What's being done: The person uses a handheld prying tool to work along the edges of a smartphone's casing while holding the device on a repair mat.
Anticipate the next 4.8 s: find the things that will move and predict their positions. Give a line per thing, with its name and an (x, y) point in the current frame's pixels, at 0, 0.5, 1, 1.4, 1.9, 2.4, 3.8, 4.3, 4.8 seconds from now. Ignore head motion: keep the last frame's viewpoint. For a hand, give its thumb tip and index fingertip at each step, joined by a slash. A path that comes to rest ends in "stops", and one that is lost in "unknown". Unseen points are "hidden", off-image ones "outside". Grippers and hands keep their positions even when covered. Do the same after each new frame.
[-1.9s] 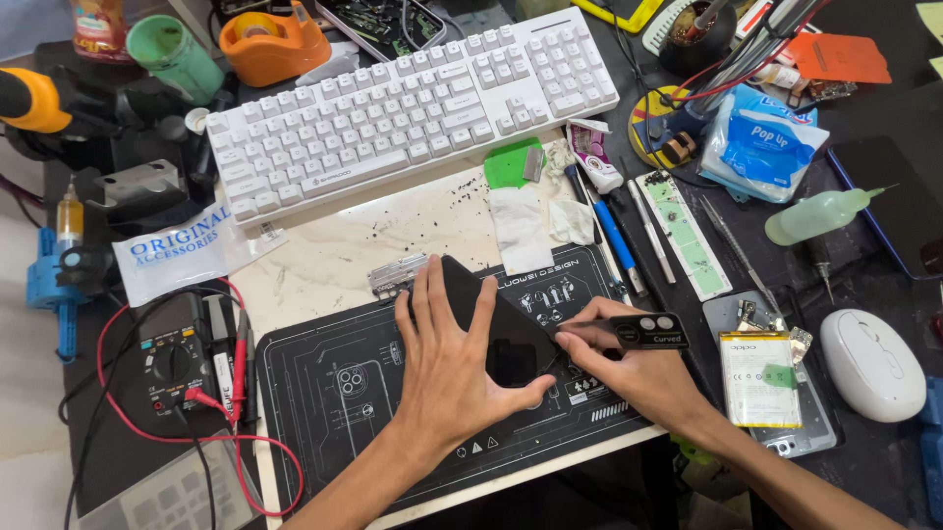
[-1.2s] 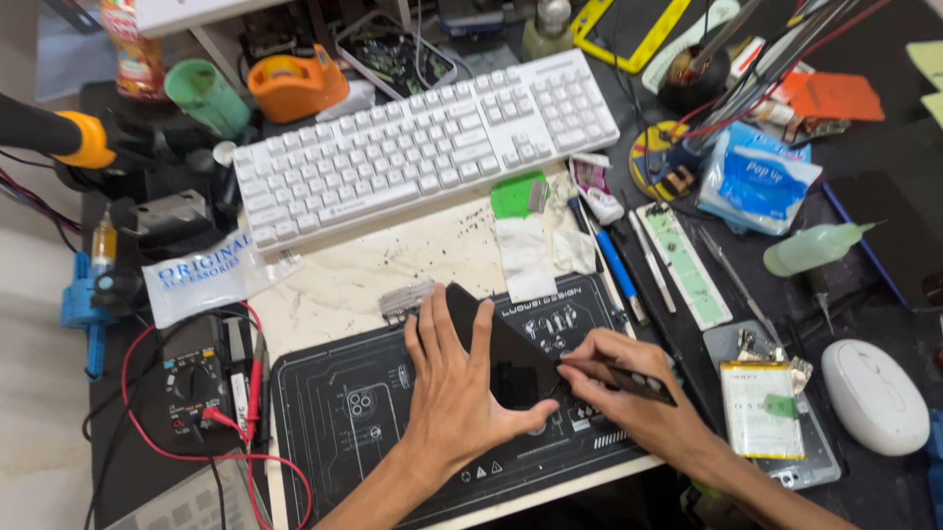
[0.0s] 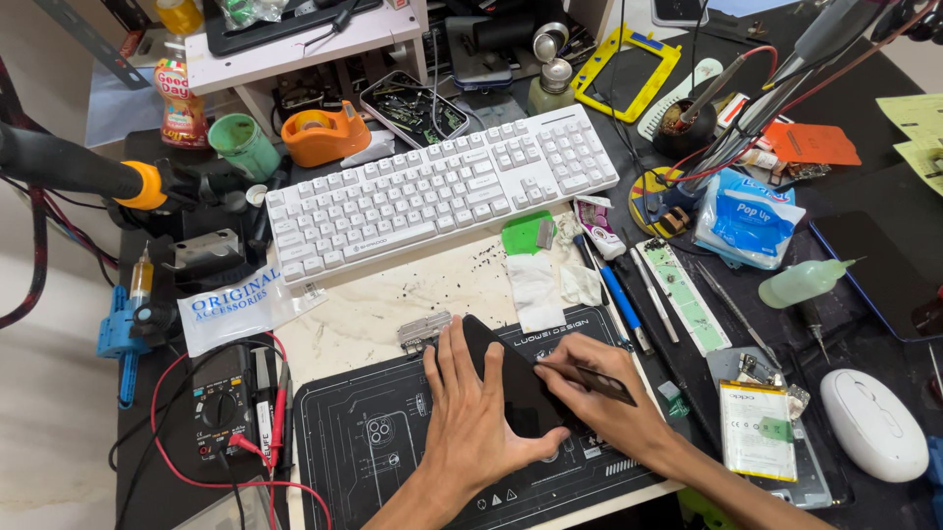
thin flat metal prying tool: (589, 381) (608, 398) (574, 372) (632, 412) (568, 367) (618, 402) (603, 381) (562, 353) (602, 380)
right hand: (543, 373)/(552, 374) (560, 389)/(565, 389) (530, 367)/(537, 364) (578, 403)/(585, 406) (530, 365)/(539, 362) (567, 398)/(570, 397) (553, 385)/(561, 384) (520, 357)/(529, 355) (553, 382)/(561, 382)

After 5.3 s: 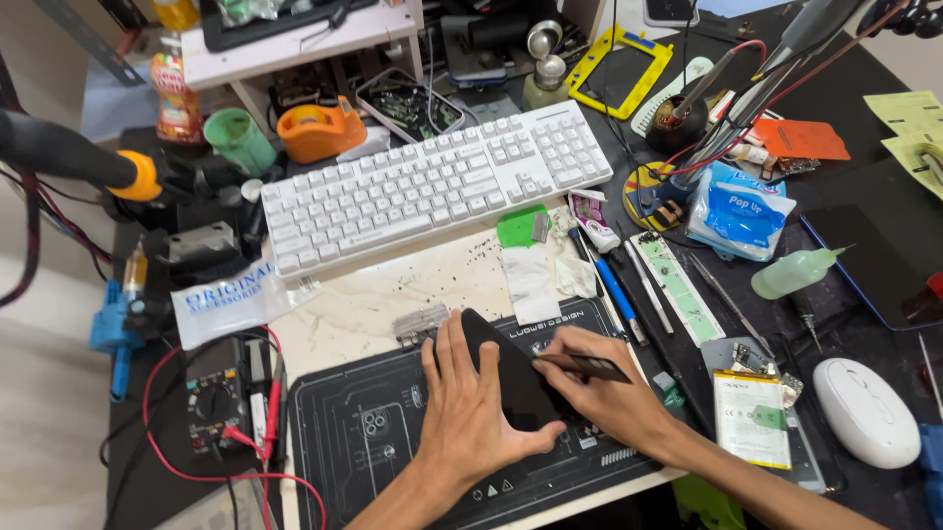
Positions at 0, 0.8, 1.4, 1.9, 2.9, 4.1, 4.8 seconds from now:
thin flat metal prying tool: (586, 365) (581, 364) (542, 331) (603, 384) (609, 391) (607, 385) (594, 375)
right hand: (541, 369)/(551, 370) (538, 368)/(544, 367) (505, 337)/(515, 337) (556, 384)/(566, 386) (562, 391)/(573, 395) (561, 387)/(570, 391) (550, 380)/(559, 379)

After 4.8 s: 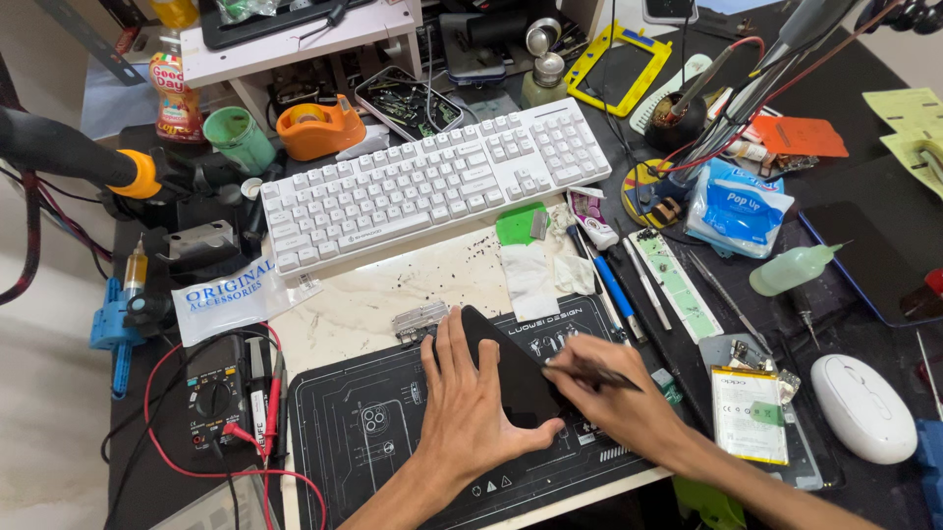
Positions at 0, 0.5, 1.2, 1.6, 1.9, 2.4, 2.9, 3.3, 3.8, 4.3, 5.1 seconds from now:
thin flat metal prying tool: (595, 374) (559, 344) (611, 387) (544, 335) (589, 370) (565, 351) (595, 375) (580, 359) (597, 369) (580, 360) (533, 328)
right hand: (552, 378)/(560, 378) (522, 349)/(535, 348) (563, 387)/(573, 388) (511, 342)/(523, 340) (547, 373)/(559, 374) (528, 358)/(534, 354) (552, 380)/(562, 380) (537, 365)/(550, 366) (548, 376)/(562, 377) (536, 363)/(544, 363) (502, 336)/(511, 332)

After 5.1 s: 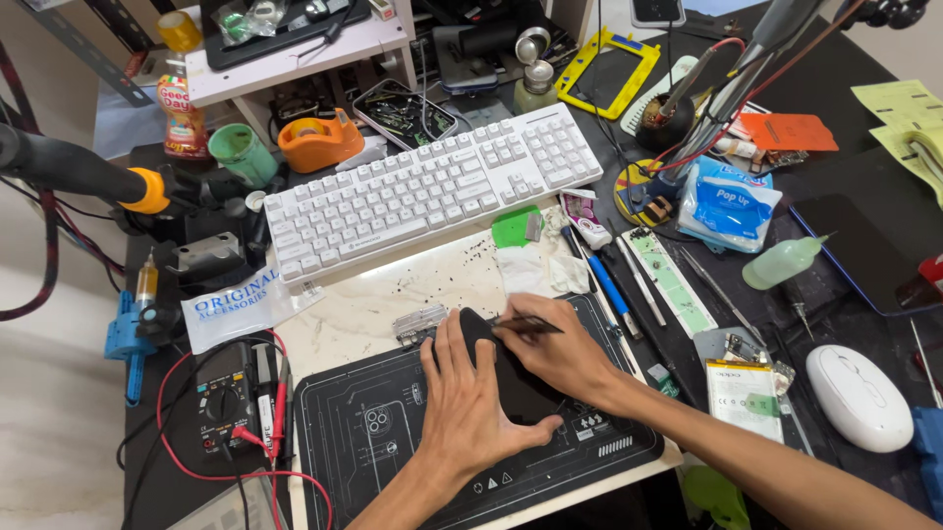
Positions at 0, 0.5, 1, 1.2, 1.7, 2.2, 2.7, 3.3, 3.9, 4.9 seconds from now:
black smartphone: (502, 370) (499, 367) (501, 368) (501, 368) (506, 368) (504, 374) (496, 392) (488, 404) (478, 408) (484, 412)
thin flat metal prying tool: (528, 325) (588, 369) (549, 338) (598, 376) (625, 383) (643, 394) (645, 393) (639, 386) (601, 360) (587, 365)
left hand: (557, 426)/(484, 350) (552, 425)/(485, 349) (555, 423)/(485, 350) (554, 424)/(486, 349) (561, 427)/(494, 341) (510, 453)/(531, 356) (526, 446)/(540, 356) (533, 441)/(496, 362) (537, 439)/(493, 366) (543, 442)/(497, 378)
right hand: (497, 334)/(506, 330) (548, 376)/(558, 377) (512, 344)/(524, 344) (554, 381)/(566, 383) (571, 384)/(584, 390) (578, 382)/(587, 390) (578, 382)/(585, 390) (576, 380)/(576, 379) (546, 368)/(546, 362) (537, 374)/(544, 371)

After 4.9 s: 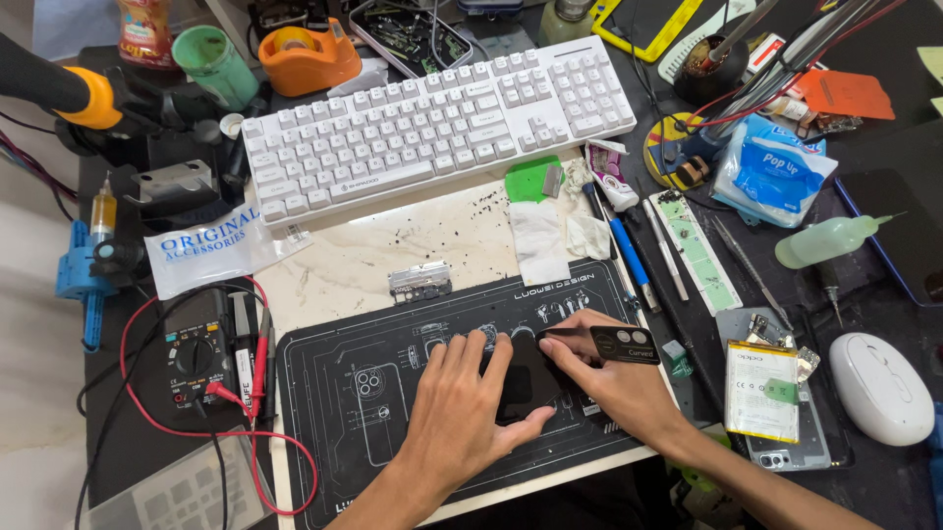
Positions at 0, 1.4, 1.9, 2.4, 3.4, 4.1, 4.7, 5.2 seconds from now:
black smartphone: (486, 386) (483, 388) (485, 383) (492, 365) (492, 365) (475, 360) stops
thin flat metal prying tool: (601, 343) (596, 356) (599, 333) (615, 332) (620, 328) (632, 345) (624, 341) (619, 338)
left hand: (548, 421)/(502, 350) (547, 419)/(505, 350) (545, 419)/(505, 344) (543, 400)/(515, 315) (548, 399)/(517, 316) (537, 357)/(515, 302) stops
right hand: (546, 349)/(553, 345) (547, 353)/(552, 352) (546, 346)/(559, 348) (558, 337)/(567, 335) (558, 328)/(563, 326) (567, 329)/(567, 314) (559, 326)/(560, 314) (556, 323)/(556, 314)

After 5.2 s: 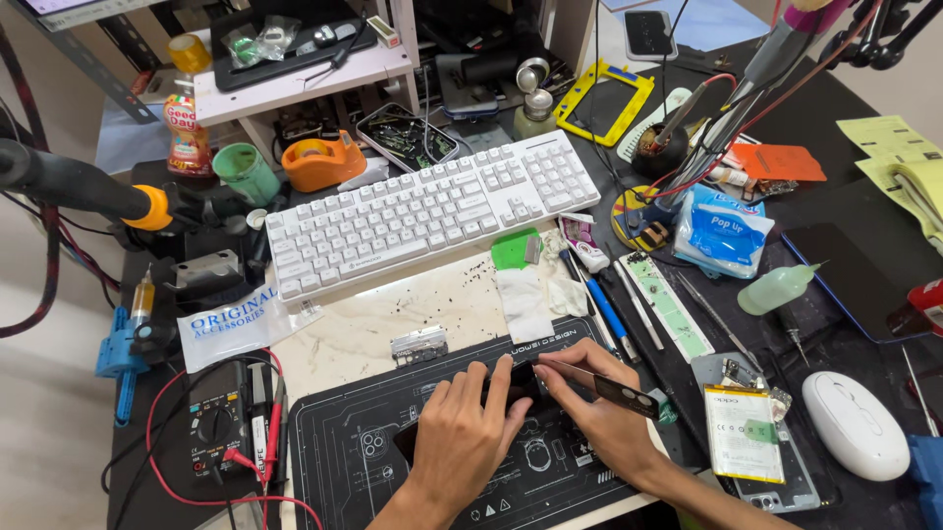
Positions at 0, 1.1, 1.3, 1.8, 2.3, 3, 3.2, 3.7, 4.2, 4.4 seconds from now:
left hand: (526, 405)/(501, 357) (527, 407)/(496, 361) (527, 406)/(497, 363) (527, 405)/(499, 360) (529, 404)/(498, 361) (525, 402)/(493, 357) (525, 402)/(492, 357) (524, 411)/(487, 349) (524, 434)/(481, 351) (520, 447)/(487, 365)

